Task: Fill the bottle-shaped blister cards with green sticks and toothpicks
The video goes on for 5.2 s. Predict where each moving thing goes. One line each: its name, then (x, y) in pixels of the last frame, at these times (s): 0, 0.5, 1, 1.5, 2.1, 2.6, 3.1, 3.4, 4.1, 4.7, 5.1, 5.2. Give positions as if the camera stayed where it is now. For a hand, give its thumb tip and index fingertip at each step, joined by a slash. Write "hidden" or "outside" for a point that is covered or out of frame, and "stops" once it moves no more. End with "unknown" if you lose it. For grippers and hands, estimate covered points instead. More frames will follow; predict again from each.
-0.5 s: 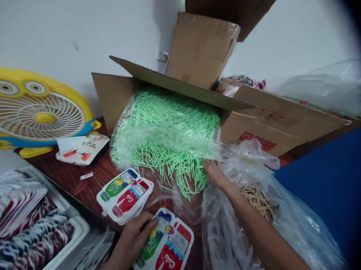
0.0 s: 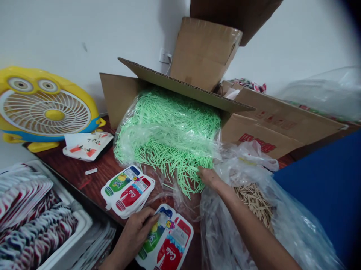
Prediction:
bottle-shaped cola and lime blister card: (166, 239) (166, 240) (165, 242) (165, 244) (166, 258) outside outside outside outside outside (177, 263) (178, 260)
small bunch of green sticks: hidden hidden (191, 171) (191, 179) (194, 193) (190, 222) (186, 226) (183, 229) (205, 210) (187, 222) (171, 230) (171, 231)
left hand: (158, 214)/(154, 227) (158, 215)/(155, 227) (158, 215)/(156, 227) (159, 215)/(156, 227) (159, 226)/(157, 235) (185, 258)/(191, 264) (181, 262)/(185, 267) (178, 262)/(183, 269) (161, 244)/(162, 256) (164, 237)/(161, 252) (166, 224)/(164, 233) (167, 222)/(166, 229)
right hand: (199, 173)/(198, 173) (191, 173)/(190, 174) (189, 170)/(188, 175) (188, 180)/(185, 180) (190, 194)/(184, 196) (189, 230)/(182, 236) (184, 234)/(177, 243) (182, 236)/(179, 247) (200, 209)/(196, 208) (184, 223)/(179, 213) (183, 213)/(172, 201) (185, 215)/(171, 203)

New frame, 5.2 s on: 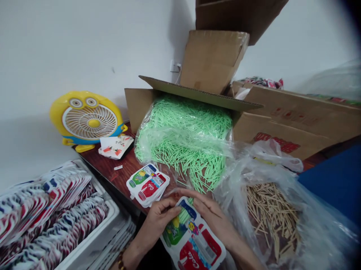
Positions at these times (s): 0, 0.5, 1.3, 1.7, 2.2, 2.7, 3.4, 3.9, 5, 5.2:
bottle-shaped cola and lime blister card: (191, 236) (191, 229) (185, 216) (185, 219) (187, 220) (185, 233) (227, 252) (236, 259) (225, 258) (224, 258)
small bunch of green sticks: (185, 211) (183, 213) (184, 208) (180, 208) (179, 209) (176, 217) (214, 234) (223, 244) (213, 237) (212, 238)
left hand: (181, 207)/(181, 214) (182, 200)/(182, 208) (185, 208)/(188, 206) (187, 216)/(187, 206) (184, 213)/(185, 211) (191, 222)/(187, 214) (232, 249)/(222, 246) (240, 256)/(232, 252) (233, 250)/(222, 254) (233, 252)/(222, 254)
right hand: (196, 199)/(184, 190) (204, 210)/(193, 198) (193, 201)/(189, 192) (191, 204)/(189, 203) (192, 206)/(194, 211) (190, 213)/(191, 216) (235, 236)/(232, 238) (244, 244)/(243, 252) (293, 250)/(280, 242) (284, 244)/(279, 241)

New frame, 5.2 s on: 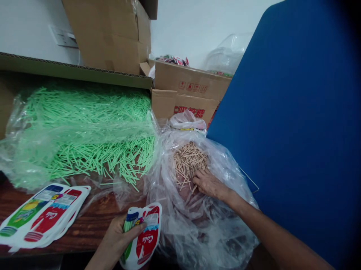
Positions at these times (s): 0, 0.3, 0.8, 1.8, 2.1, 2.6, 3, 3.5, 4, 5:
bottle-shaped cola and lime blister card: (142, 235) (139, 236) (133, 238) (131, 239) (128, 239) (129, 239) (129, 241) (128, 241) (131, 252) outside
small bunch of green sticks: (129, 226) (127, 226) (120, 227) (117, 229) (115, 229) (116, 229) (115, 231) (114, 232) (111, 252) hidden
small bunch of brown toothpicks: hidden hidden hidden hidden hidden hidden (192, 170) (183, 177) (177, 191) (142, 229)
left hand: (148, 224)/(143, 232) (145, 224)/(141, 230) (139, 225)/(136, 231) (136, 225)/(134, 231) (135, 224)/(133, 228) (135, 224)/(132, 231) (134, 226)/(132, 232) (132, 227)/(131, 233) (135, 243)/(130, 253) outside
right hand: (198, 185)/(196, 185) (199, 187)/(196, 187) (198, 179)/(196, 180) (181, 175)/(180, 174) (183, 172)/(182, 171) (185, 182)/(183, 183) (188, 169)/(185, 169) (180, 176)/(177, 177) (173, 192)/(168, 192) (132, 234)/(130, 246)

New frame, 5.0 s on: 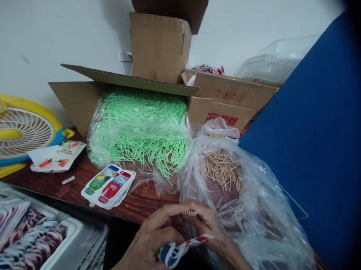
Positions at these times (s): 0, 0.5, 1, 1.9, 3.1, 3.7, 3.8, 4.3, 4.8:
bottle-shaped cola and lime blister card: (182, 249) (182, 248) (183, 249) (162, 234) (166, 230) (168, 237) (166, 238) (164, 243) (165, 244)
small bunch of brown toothpicks: (191, 213) (192, 213) (193, 215) (179, 199) (213, 180) (191, 195) (192, 195) (189, 198) (193, 201)
left hand: (180, 248)/(188, 249) (180, 246)/(189, 248) (180, 247)/(188, 251) (167, 222)/(168, 224) (169, 220)/(166, 226) (172, 230)/(171, 229) (171, 231)/(172, 229) (168, 236)/(166, 236) (169, 237)/(168, 236)
right hand: (184, 215)/(182, 224) (183, 217)/(181, 225) (185, 218)/(182, 227) (176, 203)/(171, 206) (209, 175)/(209, 180) (191, 187)/(186, 191) (192, 186)/(185, 191) (190, 189)/(180, 194) (193, 191)/(186, 193)

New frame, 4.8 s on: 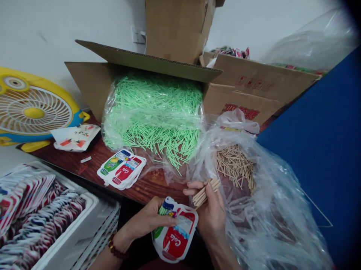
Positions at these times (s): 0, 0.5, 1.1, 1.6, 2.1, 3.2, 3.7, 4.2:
bottle-shaped cola and lime blister card: (175, 229) (175, 227) (176, 219) (172, 208) (168, 194) (201, 196) (305, 217) (292, 204)
small bunch of green sticks: (164, 211) (165, 209) (164, 204) (158, 196) (155, 190) hidden hidden hidden
small bunch of brown toothpicks: (206, 193) (198, 195) (189, 201) (180, 201) (176, 189) (219, 197) (322, 224) hidden
left hand: (179, 224)/(177, 222) (180, 222)/(180, 219) (180, 213)/(182, 207) (174, 199)/(171, 200) (166, 188)/(164, 185) (179, 197)/(180, 189) (162, 187)/(163, 181) (120, 164)/(114, 158)
right hand: (206, 184)/(198, 185) (197, 188)/(188, 188) (194, 188)/(189, 179) (179, 204)/(178, 193) (173, 192)/(172, 184) (216, 199)/(213, 196) (317, 220)/(319, 219) (253, 182)/(250, 174)

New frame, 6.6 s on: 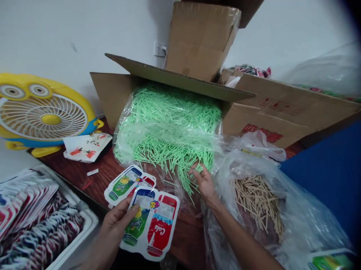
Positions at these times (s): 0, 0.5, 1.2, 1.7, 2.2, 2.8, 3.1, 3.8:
bottle-shaped cola and lime blister card: (149, 222) (158, 254) (159, 265) (163, 266) outside outside outside (168, 254)
small bunch of green sticks: (198, 168) (199, 167) (198, 168) (197, 177) (195, 202) (182, 220) (170, 238) (166, 224)
left hand: (143, 208)/(142, 196) (152, 226)/(151, 225) (157, 235)/(155, 240) (159, 232)/(155, 240) (167, 237)/(164, 254) (170, 239)/(171, 245) (170, 232)/(172, 234) (171, 228)/(173, 216)
right hand: (191, 172)/(190, 170) (193, 170)/(192, 173) (194, 170)/(191, 170) (193, 175)/(192, 175) (197, 195)/(197, 189) (186, 221)/(184, 207) (183, 221)/(174, 207) (180, 207)/(179, 208)

